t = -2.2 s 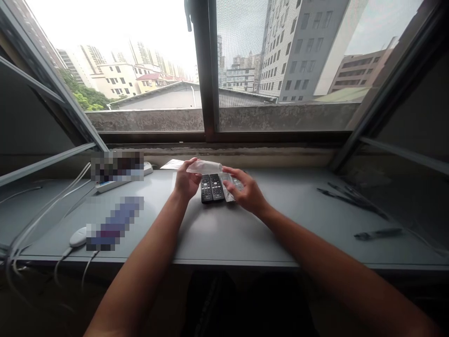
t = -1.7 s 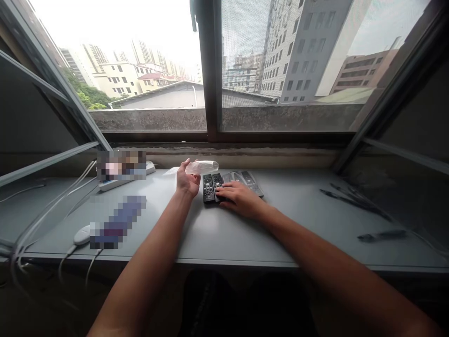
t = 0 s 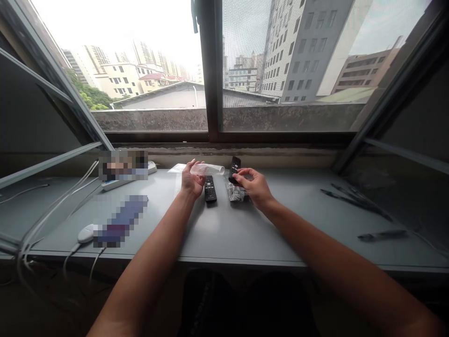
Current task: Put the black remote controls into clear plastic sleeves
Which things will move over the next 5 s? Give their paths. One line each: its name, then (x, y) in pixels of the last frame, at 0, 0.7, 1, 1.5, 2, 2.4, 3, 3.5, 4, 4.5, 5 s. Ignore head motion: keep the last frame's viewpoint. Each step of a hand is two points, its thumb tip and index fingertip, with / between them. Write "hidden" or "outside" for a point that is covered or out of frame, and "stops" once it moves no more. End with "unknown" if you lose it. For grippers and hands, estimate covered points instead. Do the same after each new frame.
black remote control: (235, 171) (240, 171) (236, 175) (242, 176) (237, 177) (237, 177) (242, 176) (240, 176) (239, 178) (233, 172) (224, 178)
left hand: (196, 160)/(198, 162) (195, 159)/(196, 161) (192, 159)/(194, 160) (192, 159)/(195, 160) (193, 159)/(195, 160) (193, 158)/(195, 160) (193, 159)/(194, 160) (192, 159)/(194, 160) (192, 159)/(195, 160) (186, 159)/(192, 160) (181, 159)/(190, 160)
right hand: (234, 174)/(239, 175) (238, 177)/(237, 174) (241, 169)/(232, 175) (244, 170)/(234, 171) (241, 174)/(231, 174) (239, 173)/(235, 172) (240, 170)/(236, 172) (244, 171)/(234, 170) (238, 172)/(234, 172) (230, 183)/(227, 171) (224, 193)/(221, 180)

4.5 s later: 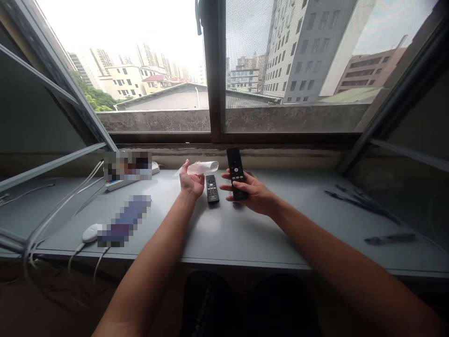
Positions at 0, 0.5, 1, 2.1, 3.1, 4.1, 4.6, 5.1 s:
clear plastic sleeve: (199, 168) (196, 168) (192, 167) (200, 167) (218, 170) (203, 162) (217, 160) (212, 165)
black remote control: (236, 173) (227, 178) (233, 172) (228, 182) (228, 178) (220, 178) (225, 173) (221, 176)
left hand: (189, 160)/(195, 161) (184, 160)/(192, 160) (175, 162)/(188, 161) (198, 160)/(202, 156) (221, 165)/(224, 162) (207, 160)/(212, 155) (226, 167)/(231, 167) (209, 158)/(215, 155)
right hand: (233, 184)/(230, 172) (227, 194)/(224, 181) (238, 175)/(234, 164) (230, 184)/(230, 174) (230, 181)/(231, 169) (225, 187)/(223, 185) (230, 181)/(237, 166) (227, 187)/(233, 165)

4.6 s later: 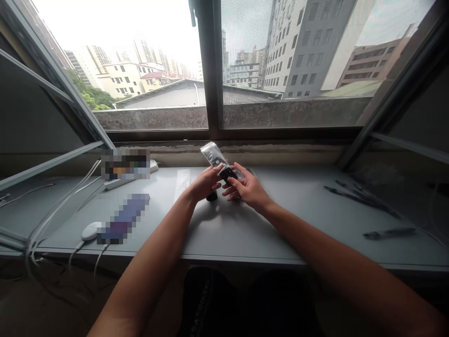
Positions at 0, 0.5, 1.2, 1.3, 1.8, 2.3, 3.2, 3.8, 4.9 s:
clear plastic sleeve: (214, 157) (210, 162) (208, 161) (207, 163) (214, 162) (219, 163) (218, 167) (217, 171) (214, 174)
black remote control: (223, 169) (219, 173) (217, 172) (215, 173) (219, 170) (223, 169) (218, 168) (217, 170) (212, 172)
left hand: (223, 164)/(229, 163) (206, 155)/(213, 151) (200, 151)/(210, 151) (198, 152)/(205, 151) (211, 155)/(219, 156) (221, 161)/(228, 161) (219, 161)/(223, 159) (213, 157)/(215, 155) (205, 159)/(211, 156)
right hand: (227, 178)/(235, 162) (225, 183)/(231, 162) (224, 182)/(223, 174) (222, 186)/(220, 175) (223, 185)/(224, 175) (227, 179)/(229, 181) (226, 179)/(227, 181) (228, 179)/(229, 183) (239, 166)/(229, 179)

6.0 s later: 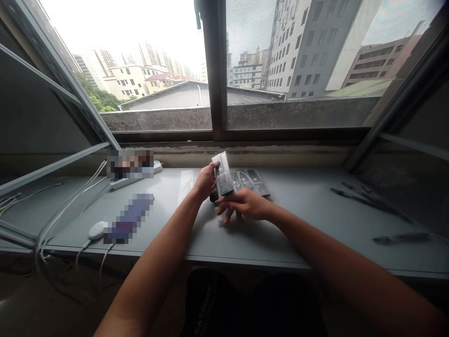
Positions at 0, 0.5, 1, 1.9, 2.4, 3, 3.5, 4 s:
clear plastic sleeve: (224, 178) (229, 177) (235, 178) (223, 169) (224, 189) (223, 190) stops
black remote control: (224, 178) (229, 179) (235, 180) (223, 171) (224, 189) (223, 191) stops
clear plastic sleeve: (187, 183) (187, 183) (187, 183) (187, 183) (187, 183) (187, 183) (183, 187) (221, 165)
left hand: (219, 161)/(217, 168) (230, 167)/(234, 170) (235, 177)/(242, 175) (230, 168)/(230, 161) (223, 173)/(219, 165) (215, 171)/(215, 172) (206, 172)/(195, 179) (222, 166)/(216, 159)
right hand: (221, 206)/(214, 206) (236, 199)/(230, 206) (234, 185)/(236, 191) (232, 185)/(239, 162) (232, 192)/(227, 187) (228, 198)/(225, 193) (230, 195)/(227, 183) (229, 194)/(226, 185)

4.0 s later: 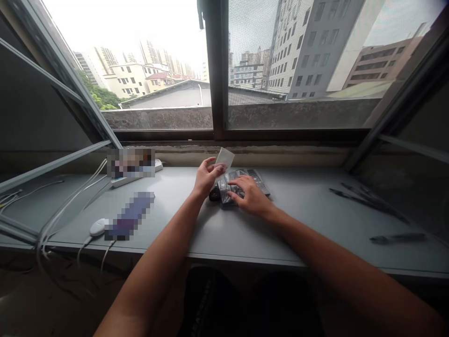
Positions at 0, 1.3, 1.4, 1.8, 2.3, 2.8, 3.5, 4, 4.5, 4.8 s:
black remote control: (214, 193) (214, 193) (214, 193) (214, 193) (214, 193) (214, 193) (214, 193) (212, 192) (207, 206) (218, 185)
clear plastic sleeve: (222, 164) (225, 174) (225, 173) (224, 169) (226, 172) (210, 174) (198, 166) (194, 167) stops
left hand: (222, 166)/(217, 159) (227, 169)/(230, 168) (225, 168)/(227, 166) (223, 166)/(226, 164) (211, 162)/(220, 161) (194, 165)/(202, 159) (198, 161)/(202, 159) (185, 163)/(190, 159) (183, 163)/(188, 157) (182, 163)/(187, 157)
right hand: (229, 193)/(226, 184) (239, 181)/(230, 180) (240, 179)/(230, 176) (237, 182)/(228, 174) (229, 191)/(224, 181) (228, 194)/(221, 174) (230, 191)/(223, 173) (214, 219)/(206, 207) (215, 211)/(209, 215) (230, 184)/(227, 184)

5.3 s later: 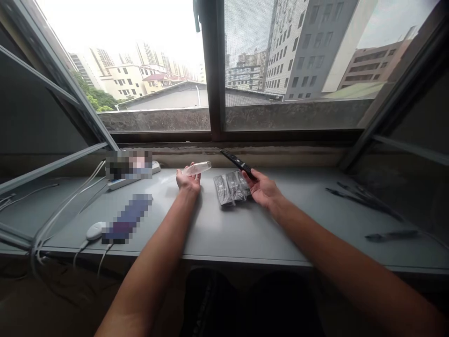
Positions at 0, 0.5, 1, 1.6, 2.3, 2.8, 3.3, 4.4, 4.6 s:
black remote control: (239, 165) (216, 179) (234, 171) (234, 174) (232, 173) (232, 189) (229, 178) (237, 180) (240, 175)
clear plastic sleeve: (193, 169) (191, 172) (196, 170) (196, 169) (200, 170) (202, 170) stops
left hand: (177, 169)/(185, 164) (181, 169)/(190, 164) (181, 169)/(190, 164) (182, 169)/(191, 163) (185, 167)/(194, 163) (187, 167)/(197, 163) (187, 167)/(197, 164) (194, 165)/(197, 166) (194, 165)/(197, 166)
right hand: (249, 169)/(253, 167) (228, 196)/(222, 189) (240, 172)/(234, 176) (235, 174)/(234, 175) (235, 174)/(231, 172) (226, 191)/(228, 183) (227, 182)/(227, 180) (238, 171)/(235, 176) (241, 173)/(237, 175)

